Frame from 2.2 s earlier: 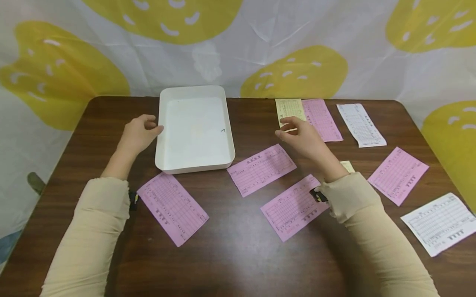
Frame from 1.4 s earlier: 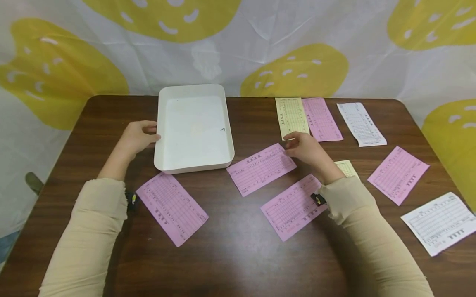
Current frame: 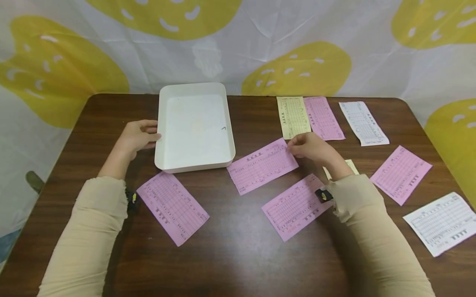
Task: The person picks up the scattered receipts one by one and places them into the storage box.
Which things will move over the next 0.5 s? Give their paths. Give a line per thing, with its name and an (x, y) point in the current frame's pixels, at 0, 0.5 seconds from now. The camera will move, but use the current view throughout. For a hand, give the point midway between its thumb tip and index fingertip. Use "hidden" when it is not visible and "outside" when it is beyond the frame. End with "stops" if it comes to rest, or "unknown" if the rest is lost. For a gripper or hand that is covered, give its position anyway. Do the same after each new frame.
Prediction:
pink receipt: (263, 166) (272, 146)
right hand: (288, 150) (299, 129)

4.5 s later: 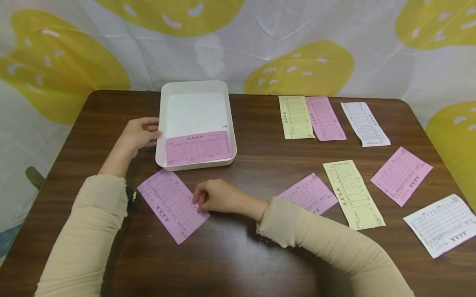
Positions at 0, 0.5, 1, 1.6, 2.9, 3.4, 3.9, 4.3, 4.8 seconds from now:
pink receipt: (173, 205) (179, 203) (183, 200) (181, 199) (187, 203) (200, 192) (199, 142) (202, 124) (200, 127)
right hand: (203, 205) (213, 200) (224, 195) (218, 190) (223, 196) (236, 181) (238, 150) (235, 139) (229, 139)

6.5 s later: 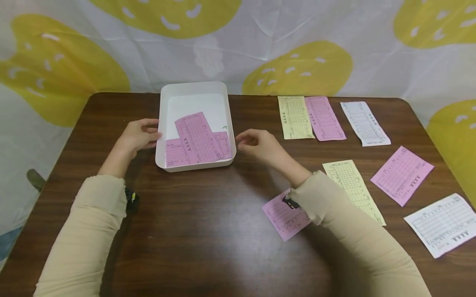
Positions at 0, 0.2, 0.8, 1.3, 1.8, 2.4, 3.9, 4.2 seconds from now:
pink receipt: (289, 214) (289, 214) (289, 214) (289, 214) (297, 204) (295, 201) (281, 156) (277, 142)
right hand: (241, 143) (254, 147) (291, 153) (303, 163) (308, 172) (308, 172) (313, 145) (316, 135)

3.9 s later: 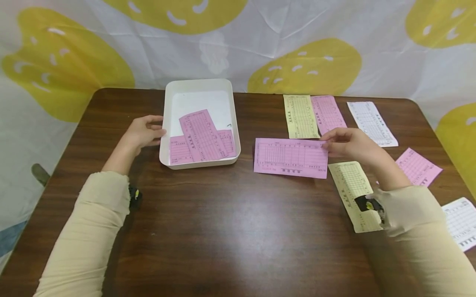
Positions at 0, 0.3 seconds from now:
pink receipt: (291, 158) (290, 144)
right hand: (319, 145) (323, 136)

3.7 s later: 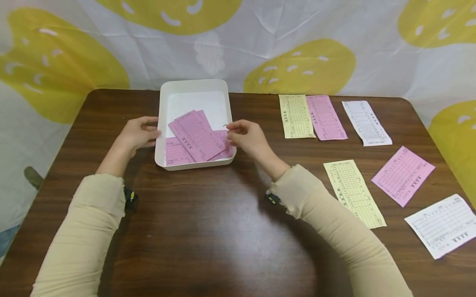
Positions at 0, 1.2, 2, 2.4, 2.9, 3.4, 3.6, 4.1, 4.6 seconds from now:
yellow receipt: (296, 116) (296, 116) (296, 116) (296, 116) (293, 117) (290, 118) (291, 118) (293, 111) (268, 105)
right hand: (231, 133) (300, 110) (312, 122) (310, 127) (308, 131) (310, 130) (311, 130) (307, 119) (290, 111)

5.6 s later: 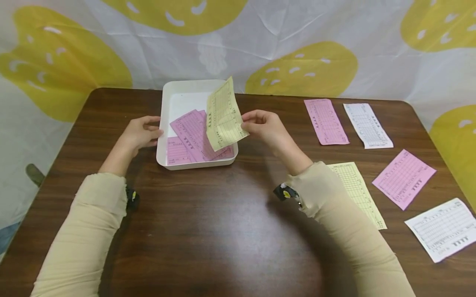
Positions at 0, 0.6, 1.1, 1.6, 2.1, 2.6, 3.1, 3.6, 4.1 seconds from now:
yellow receipt: (225, 116) (208, 125) (207, 129) (209, 129) (204, 136) stops
right hand: (245, 124) (228, 130) (225, 133) (226, 134) (232, 130) (270, 120) (321, 120) (335, 126) (340, 133)

